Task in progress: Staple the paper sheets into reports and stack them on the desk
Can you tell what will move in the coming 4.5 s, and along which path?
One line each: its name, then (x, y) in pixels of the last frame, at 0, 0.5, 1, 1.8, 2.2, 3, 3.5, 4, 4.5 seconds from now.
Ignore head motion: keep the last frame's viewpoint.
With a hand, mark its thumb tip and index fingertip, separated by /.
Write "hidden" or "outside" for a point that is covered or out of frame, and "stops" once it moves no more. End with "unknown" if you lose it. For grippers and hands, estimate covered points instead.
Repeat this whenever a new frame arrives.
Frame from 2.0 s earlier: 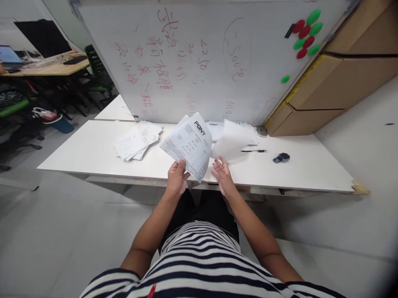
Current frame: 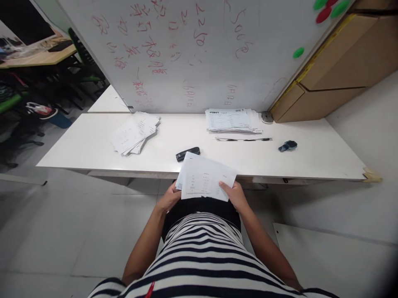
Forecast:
bunch of printed paper sheets: (206, 177) (201, 159) (205, 163) (228, 174) (225, 174) (216, 176) (217, 178) (219, 174) (227, 163)
left hand: (188, 192)/(189, 180) (190, 166)/(186, 160) (191, 171)/(188, 167) (195, 156)/(191, 151) (195, 158)/(191, 153) (204, 144)/(200, 145) (208, 148)/(203, 140) (197, 158)/(195, 153) (195, 153)/(190, 150)
right hand: (220, 182)/(220, 180) (215, 165)/(214, 162) (217, 169)/(218, 164) (241, 184)/(239, 183) (238, 184)/(237, 181) (228, 184)/(227, 183) (228, 185)/(227, 183) (234, 180)/(234, 176) (251, 169)/(248, 166)

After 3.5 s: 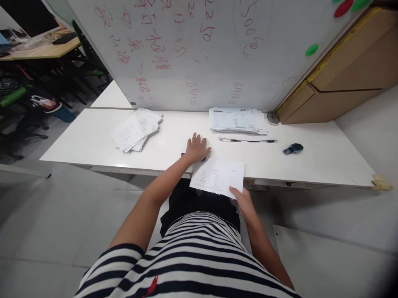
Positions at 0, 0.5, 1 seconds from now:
bunch of printed paper sheets: (218, 178) (220, 174) (229, 164)
left hand: (210, 147)/(205, 139) (199, 158)/(197, 152) (197, 152)/(192, 149)
right hand: (229, 186)/(228, 184) (236, 181)/(235, 177) (254, 172)/(251, 168)

